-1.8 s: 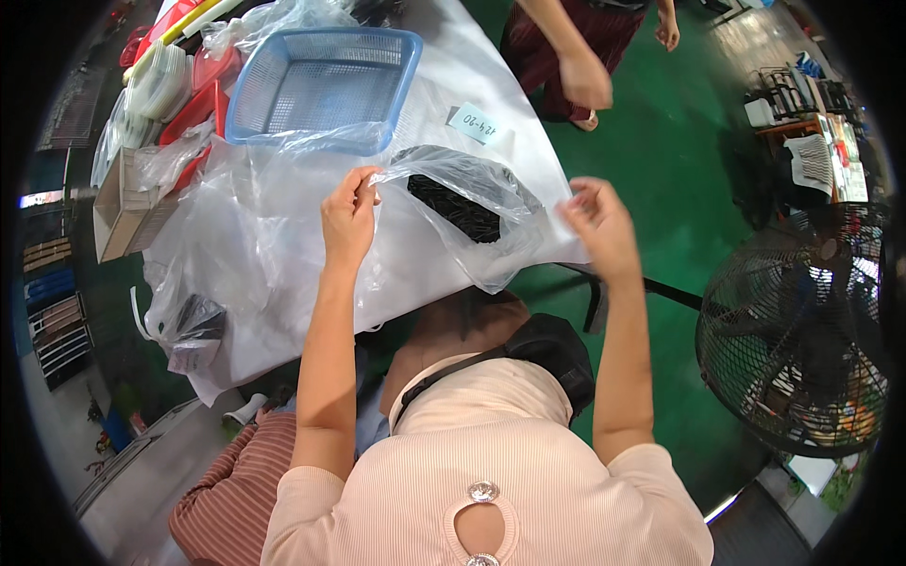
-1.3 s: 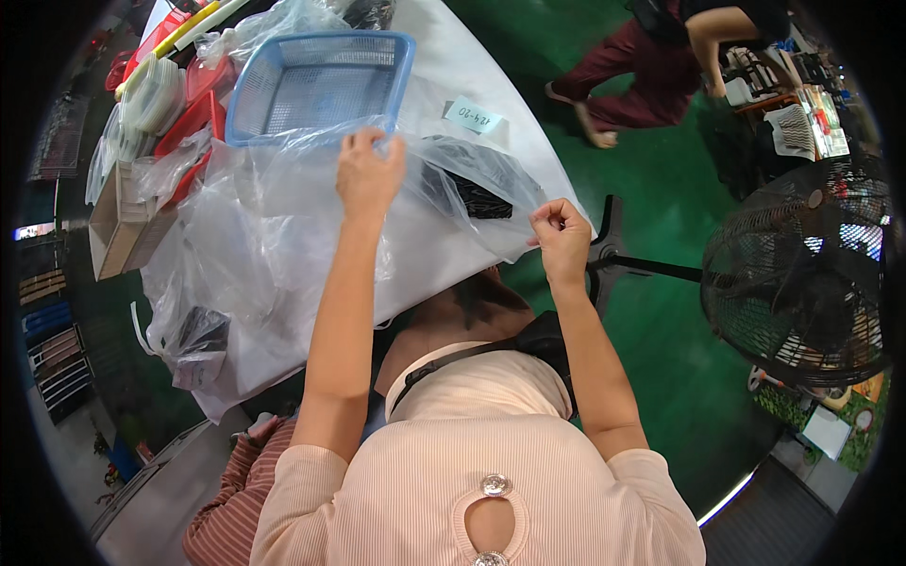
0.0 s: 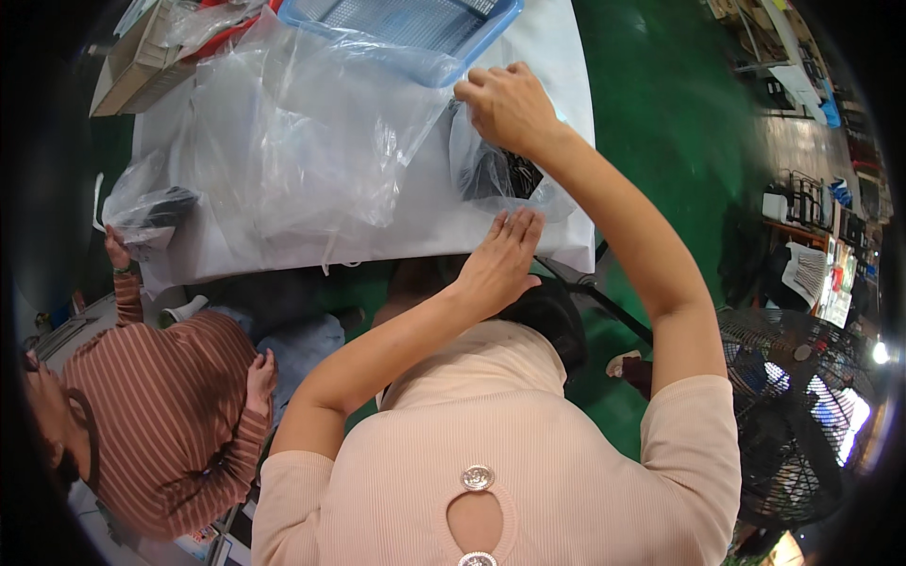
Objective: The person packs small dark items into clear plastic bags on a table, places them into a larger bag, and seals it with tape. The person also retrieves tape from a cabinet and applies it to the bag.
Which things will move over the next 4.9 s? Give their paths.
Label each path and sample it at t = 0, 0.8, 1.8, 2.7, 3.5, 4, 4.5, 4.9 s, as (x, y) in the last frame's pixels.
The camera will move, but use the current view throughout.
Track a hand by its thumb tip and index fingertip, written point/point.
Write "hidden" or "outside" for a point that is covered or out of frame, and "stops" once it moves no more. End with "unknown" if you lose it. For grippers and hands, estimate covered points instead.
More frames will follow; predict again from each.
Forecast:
clear plastic bag of small black parts: (498, 164) (494, 164) (451, 125) (451, 143) (454, 151) (448, 159) stops
empty clear plastic bag: (340, 120) (340, 120) (340, 120) (340, 120) (328, 120) (347, 59) (412, 59) (454, 36)
left hand: (534, 272)/(542, 219) (486, 290)/(487, 277) (418, 149)/(412, 145) (356, 207)/(355, 204) (405, 109)/(398, 97) (314, 31)/(315, 22) outside outside
right hand: (480, 107)/(465, 95) (506, 66)/(491, 65) (528, 70)/(495, 34) (548, 40)/(559, 49) (567, 127)/(583, 137) outside outside outside

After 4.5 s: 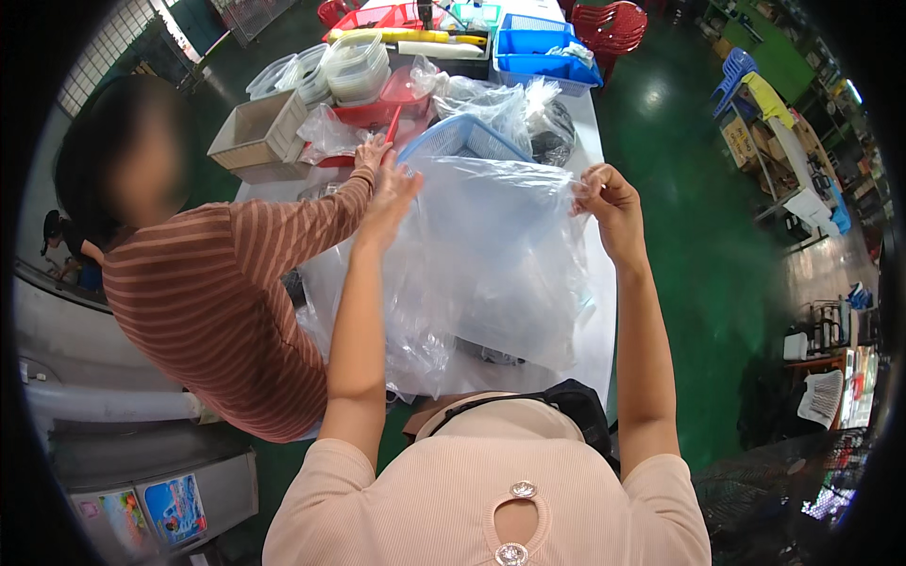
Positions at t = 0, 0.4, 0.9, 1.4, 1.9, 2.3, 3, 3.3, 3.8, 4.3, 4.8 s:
empty clear plastic bag: (495, 255) (524, 236) (491, 267) (497, 277) (549, 270) (560, 240) (481, 217) (478, 222) (486, 249) (465, 244) (454, 251)
left hand: (418, 173)/(401, 159) (432, 165)/(443, 173) (397, 216)/(408, 222) (470, 351)/(431, 281) (501, 334)/(497, 287) (439, 218)/(457, 233) (385, 207)/(396, 211) (387, 217)/(402, 228) (392, 272)/(404, 282) (415, 284)/(418, 286) (393, 303)/(396, 302)
right hand: (577, 189)/(593, 196) (657, 193)/(637, 194) (586, 259)/(586, 257) (569, 276)/(577, 275) (631, 240)/(621, 248) (695, 212)/(661, 224) (569, 196)/(566, 200) (546, 216)/(545, 220) (553, 252)/(556, 274) (469, 193)/(459, 171) (449, 190)/(447, 189)

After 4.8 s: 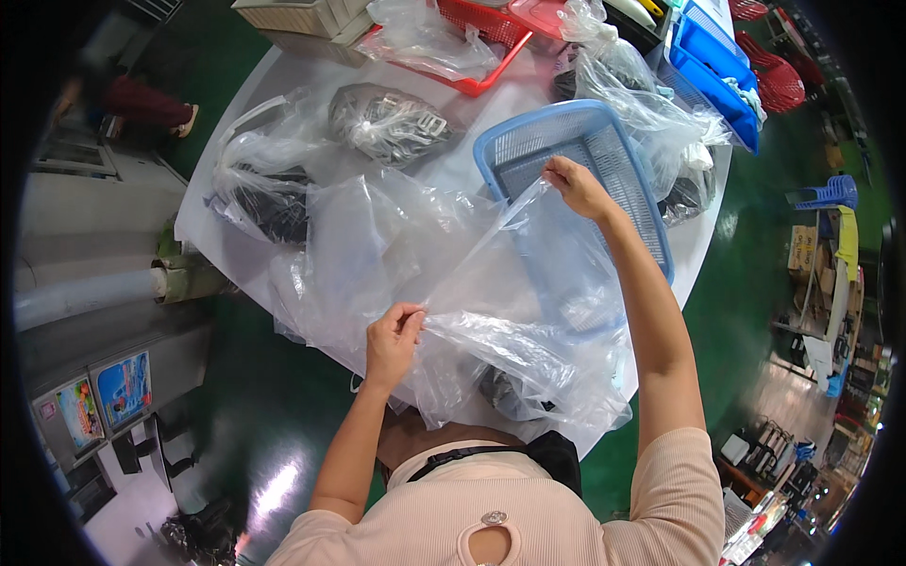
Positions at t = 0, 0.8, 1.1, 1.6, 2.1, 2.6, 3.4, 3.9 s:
clear plastic bag of small black parts: (521, 385) (521, 385) (521, 385) (521, 385) (521, 385) (521, 385) (550, 385) (552, 364)
empty clear plastic bag: (524, 290) (471, 285) (468, 294) (399, 395) (413, 323) (417, 313) stops
left hand: (418, 315)/(422, 312) (374, 303)/(379, 298) (382, 307)/(383, 302) (369, 318)/(370, 294) (292, 170)/(310, 159) (490, 352)/(490, 276) (519, 297)/(523, 297) (515, 259)/(518, 255)
right hand: (546, 180)/(544, 174) (515, 188)/(510, 161) (520, 160)/(528, 184) (441, 307)/(464, 303) (526, 320)/(557, 316) (597, 411)/(643, 387) (661, 386)/(648, 399) (663, 341)/(655, 353)

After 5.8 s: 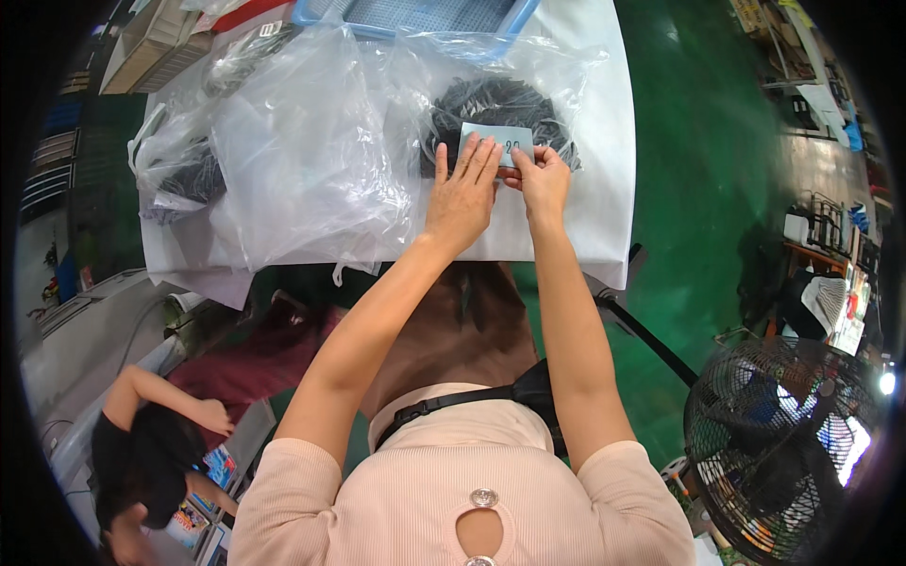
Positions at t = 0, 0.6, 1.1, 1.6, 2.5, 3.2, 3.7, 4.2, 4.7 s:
left hand: (487, 185)/(495, 147) (493, 189)/(490, 146) (470, 201)/(470, 150) (463, 207)/(479, 157) (446, 201)/(474, 158) (442, 194)/(468, 156) (440, 187)/(468, 153) (443, 188)/(471, 151) (421, 193)/(449, 157)
right hand: (516, 149)/(519, 151) (501, 173)/(511, 142) (495, 183)/(506, 148) (504, 183)/(519, 151) (506, 178)/(531, 153) (441, 169)/(460, 174) (408, 168)/(430, 172) (396, 165)/(418, 171) (380, 167)/(400, 173)

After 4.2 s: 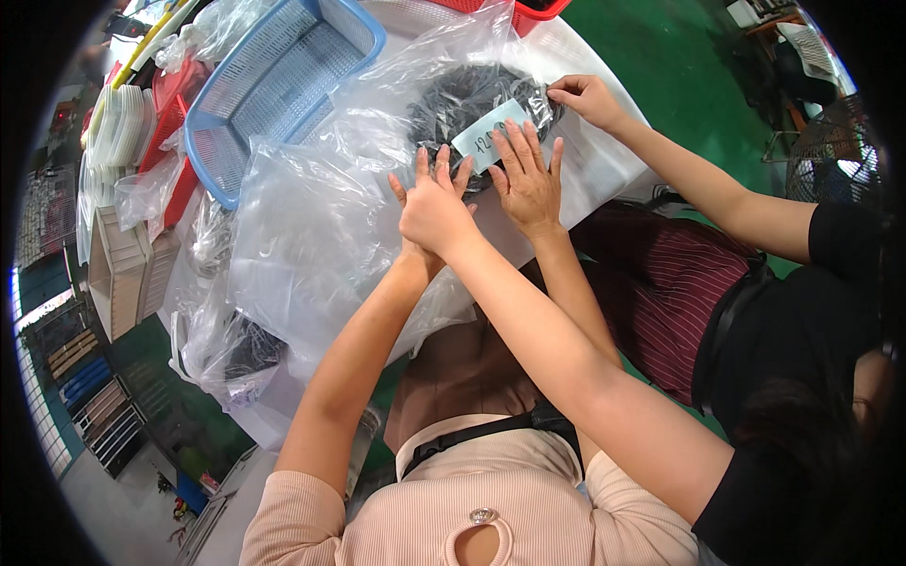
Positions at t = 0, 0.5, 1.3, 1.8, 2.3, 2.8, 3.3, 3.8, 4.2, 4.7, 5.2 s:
clear plastic bag of small black parts: (476, 115) (476, 115) (476, 115) (476, 115) (476, 115) (476, 115) (475, 130) (515, 148) (514, 156) (501, 159) (493, 159)
left hand: (472, 206)/(471, 158) (457, 224)/(457, 177) (412, 224)/(412, 202) (405, 196)/(403, 171) (485, 185)/(471, 140) (382, 121)/(342, 114) (356, 144)/(362, 137) (429, 155)/(422, 152) (498, 203)/(494, 188) (448, 212)/(446, 196) (486, 160)/(442, 117)
right hand: (417, 217)/(439, 208) (405, 229)/(425, 221) (459, 170)/(423, 159) (486, 146)/(425, 174) (494, 149)/(497, 116) (523, 47)/(539, 23) (560, 39)/(566, 42) (636, 55)/(632, 65) (580, 123)/(573, 101) (627, 128)/(634, 119) (498, 101)/(504, 114)

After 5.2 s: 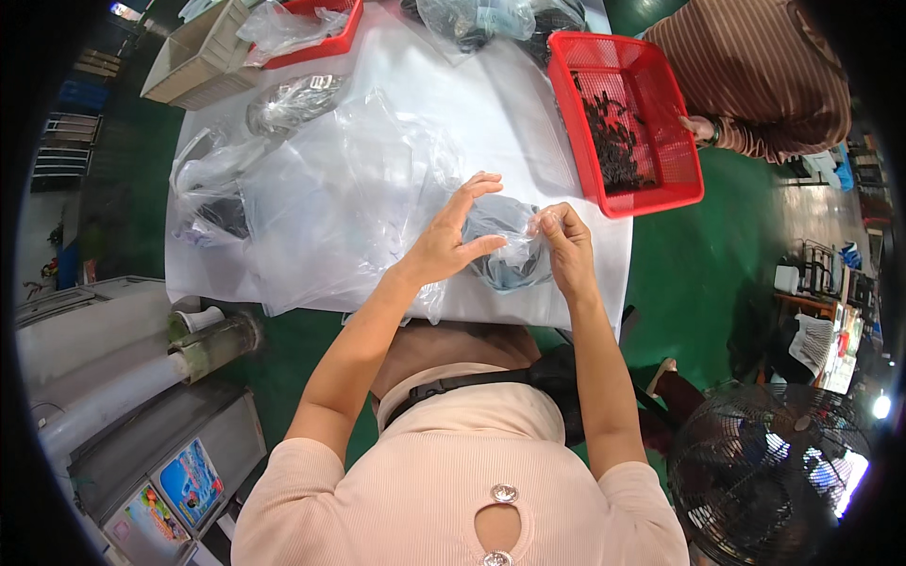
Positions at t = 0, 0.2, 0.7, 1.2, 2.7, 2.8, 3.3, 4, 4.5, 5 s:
clear plastic bag of small black parts: (507, 242) (505, 240) (508, 237) (514, 225) (449, 190) (448, 175) (399, 173) (408, 146) (397, 133) (475, 158)
light blue paper label marked 124-20: hidden hidden hidden (537, 251) (392, 244) (387, 226) (357, 183) (366, 158) (374, 177) (432, 187)
empty clear plastic bag: (340, 205) (340, 205) (340, 205) (340, 205) (273, 176) (274, 163) (383, 187) (349, 198) (330, 191) (408, 177)
left hand: (504, 243)/(504, 198) (514, 259)/(516, 210) (523, 248)/(529, 234) (352, 191)/(338, 172) (341, 208)/(340, 102) (349, 229)/(312, 138) (418, 227)/(394, 214) (401, 240)/(435, 280) (409, 249)/(431, 279) (372, 200)/(383, 211)
right hand: (542, 216)/(538, 225) (546, 213)/(542, 221) (510, 250)/(507, 215) (543, 207)/(540, 208) (508, 48)/(476, 62) outside/(478, 16) (424, 54)/(395, 74) (420, 34)/(402, 51) (413, 20)/(412, 32) (503, 57)/(488, 78)

